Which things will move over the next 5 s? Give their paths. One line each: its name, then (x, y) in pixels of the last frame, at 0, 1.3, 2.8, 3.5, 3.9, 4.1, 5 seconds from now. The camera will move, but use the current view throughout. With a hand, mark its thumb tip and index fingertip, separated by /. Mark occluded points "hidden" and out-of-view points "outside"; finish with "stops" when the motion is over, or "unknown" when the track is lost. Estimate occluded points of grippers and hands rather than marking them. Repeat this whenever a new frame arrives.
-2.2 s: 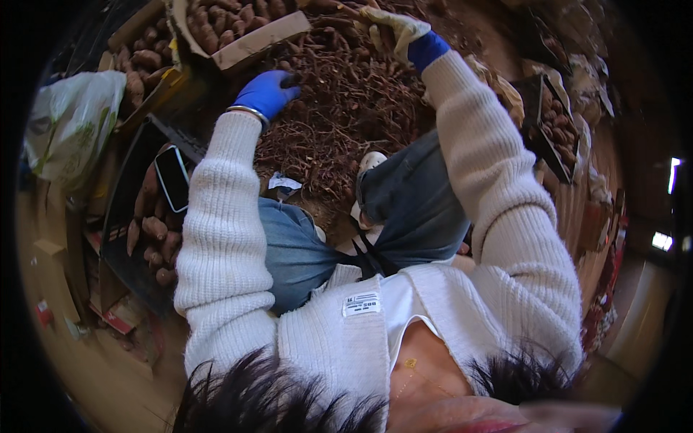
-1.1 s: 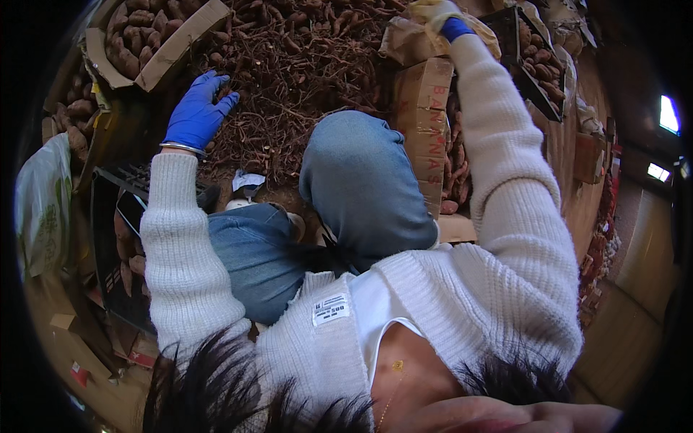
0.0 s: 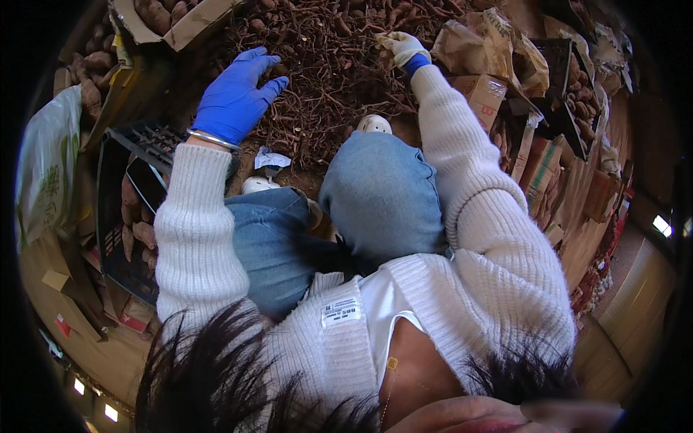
small sweet potato: (381, 38) (310, 44) hidden hidden hidden hidden hidden
long thin curved sweet potato: hidden hidden hidden (342, 54) (336, 37) (338, 41) (323, 44)
left hand: (281, 80)/(272, 57) (299, 44)/(304, 45) (284, 62)/(272, 53) (312, 58)/(304, 52) (313, 47)/(308, 44) (300, 44)/(295, 40) (309, 39)/(314, 33)
right hand: (379, 39)/(379, 42) (320, 24)/(311, 22) (398, 104)/(401, 97) (375, 55)/(375, 46) (373, 50)/(375, 37) (369, 45)/(362, 31) (326, 41)/(322, 33)

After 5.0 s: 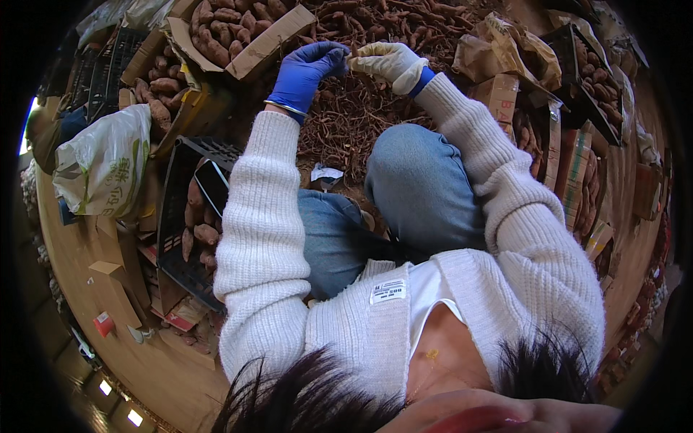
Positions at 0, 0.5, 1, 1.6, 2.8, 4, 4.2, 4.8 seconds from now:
long thin curved sweet potato: (352, 60) (374, 38) (371, 58) hidden hidden hidden hidden hidden
short plump tapered sweet potato: hidden hidden hidden hidden hidden hidden (441, 83) (376, 34)
left hand: (340, 55)/(343, 51) (359, 72)/(353, 75) (369, 77)/(369, 66) (68, 217)/(40, 166) (276, 230)/(278, 192) (293, 59)/(293, 48) (305, 52)/(308, 42) (368, 61)/(372, 60)
right hand: (354, 58)/(351, 53) (375, 30)/(365, 25) (377, 41)/(364, 45) (619, 67)/(609, 59) (549, 60)/(549, 58) (429, 125)/(436, 120) (445, 77)/(446, 80) (393, 17)/(378, 22)

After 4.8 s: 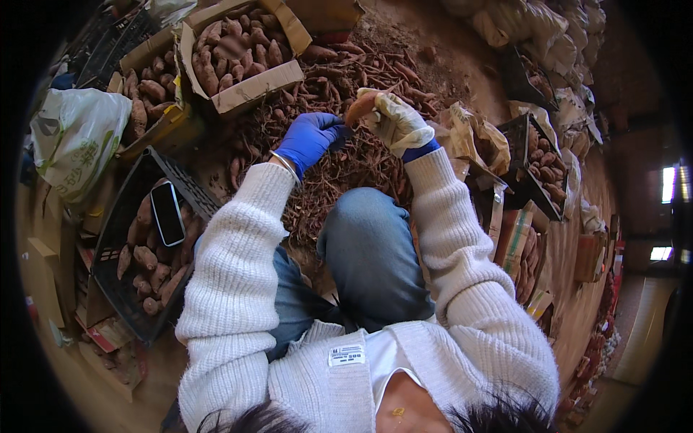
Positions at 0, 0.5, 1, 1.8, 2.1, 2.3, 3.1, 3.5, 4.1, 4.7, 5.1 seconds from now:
short plump tapered sweet potato: (361, 106) (342, 95) (331, 110) (325, 98) (308, 95) (258, 90) hidden hidden hidden hidden hidden
small sweet potato with a root tail: hidden hidden hidden hidden hidden hidden hidden hidden (351, 156) (394, 145) (392, 125)
left hand: (345, 129)/(348, 129) (316, 103)/(313, 100) (320, 102)/(316, 97) (319, 105)/(324, 106) (298, 98)/(310, 102) (246, 91)/(258, 86) (219, 81)/(237, 70) (270, 110)/(277, 102) (285, 116)/(293, 109) (300, 115)/(307, 108) (331, 129)/(336, 127)
right hand: (379, 94)/(365, 96) (331, 109)/(340, 100) (320, 125)/(334, 116) (349, 89)/(335, 96) (378, 110)/(367, 112) (386, 128)/(379, 125) (392, 158)/(385, 156) (384, 177)/(382, 177) (348, 164)/(361, 162) (393, 152)/(386, 156) (396, 137)/(382, 147)

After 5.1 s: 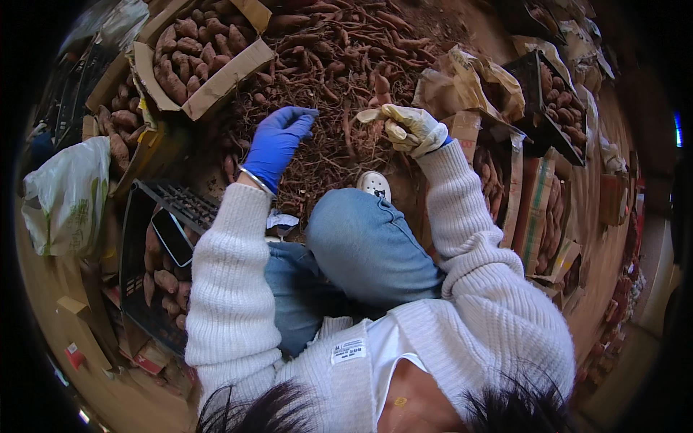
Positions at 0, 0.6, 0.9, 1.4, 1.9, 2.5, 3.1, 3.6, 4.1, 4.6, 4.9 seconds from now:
small sweet potato with a root tail: (382, 91) (323, 110) (314, 104) (353, 78) (329, 98) (328, 105) (327, 111) (316, 104) (324, 82) (315, 92) (311, 115)
slender reddish sweet potato: (348, 132) hidden hidden hidden hidden hidden hidden (301, 105) (310, 89) (298, 96) (296, 113)
left hand: (308, 116)/(314, 110) (297, 103)/(301, 104) (293, 98)/(296, 101) (290, 102)/(293, 100) (317, 117)/(324, 107) (267, 101)/(249, 87) (279, 105)/(275, 95) (284, 106)/(280, 109) (282, 103)/(283, 97) (291, 112)/(291, 108) (284, 116)/(285, 112)
right hand: (389, 105)/(375, 119) (335, 118)/(340, 102) (310, 118)/(302, 102) (337, 80)/(329, 73) (331, 86)/(320, 96) (332, 135)/(333, 133) (333, 119)/(326, 109) (300, 116)/(291, 98) (307, 90)/(298, 82) (303, 99)/(295, 87) (297, 115)/(280, 100)

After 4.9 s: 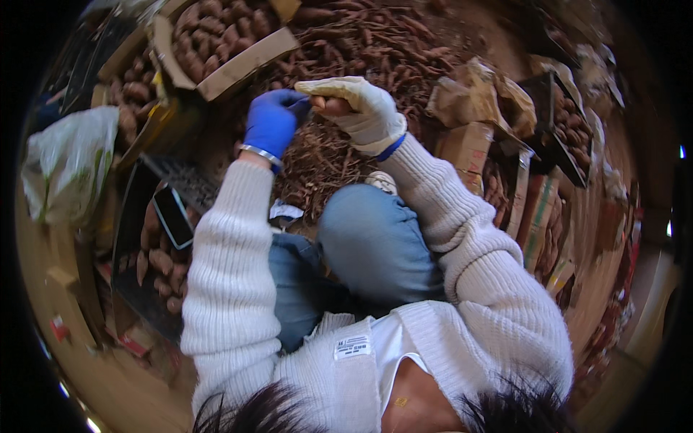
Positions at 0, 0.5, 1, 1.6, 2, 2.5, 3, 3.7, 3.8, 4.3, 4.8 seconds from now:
long tapered sweet potato: hidden hidden hidden (389, 97) (350, 111) (346, 93) (364, 70) (365, 83) (365, 85) (379, 82) (370, 100)
left hand: (306, 105)/(307, 101) (303, 115)/(296, 109) (304, 110)/(295, 99) (315, 108)/(310, 103) (330, 107)/(314, 118) (315, 87)/(320, 103) (342, 112)/(342, 112) (318, 104)/(316, 100) (311, 103)/(308, 103) (269, 85)/(269, 83) (340, 108)/(337, 83)
right hand: (322, 104)/(307, 87) (499, 89)/(500, 85) (383, 126)/(384, 124) (383, 115)/(387, 117) (356, 132)/(359, 116) (344, 127)/(349, 114) (357, 84)/(353, 80) (382, 64)/(368, 60) (372, 77)/(365, 65) (386, 85)/(383, 66) (400, 86)/(372, 76)

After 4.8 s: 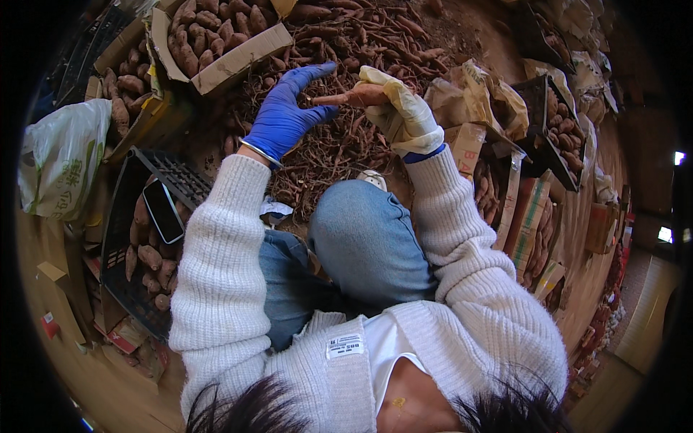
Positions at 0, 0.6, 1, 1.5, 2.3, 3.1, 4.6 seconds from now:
long tapered sweet potato: (366, 96) (367, 87) (345, 95) (344, 94) hidden hidden hidden
left hand: (335, 104)/(333, 79) (313, 93)/(309, 89) (302, 78)/(313, 77) (305, 87)/(318, 87) (275, 87)/(263, 76) (290, 97)/(273, 80) (330, 103)/(335, 85)
right hand: (396, 84)/(369, 73) (407, 80)/(393, 82) (372, 106)/(363, 99) (343, 116)/(338, 118) (492, 84)/(486, 85) (365, 131)/(365, 128) (365, 134)/(368, 135)

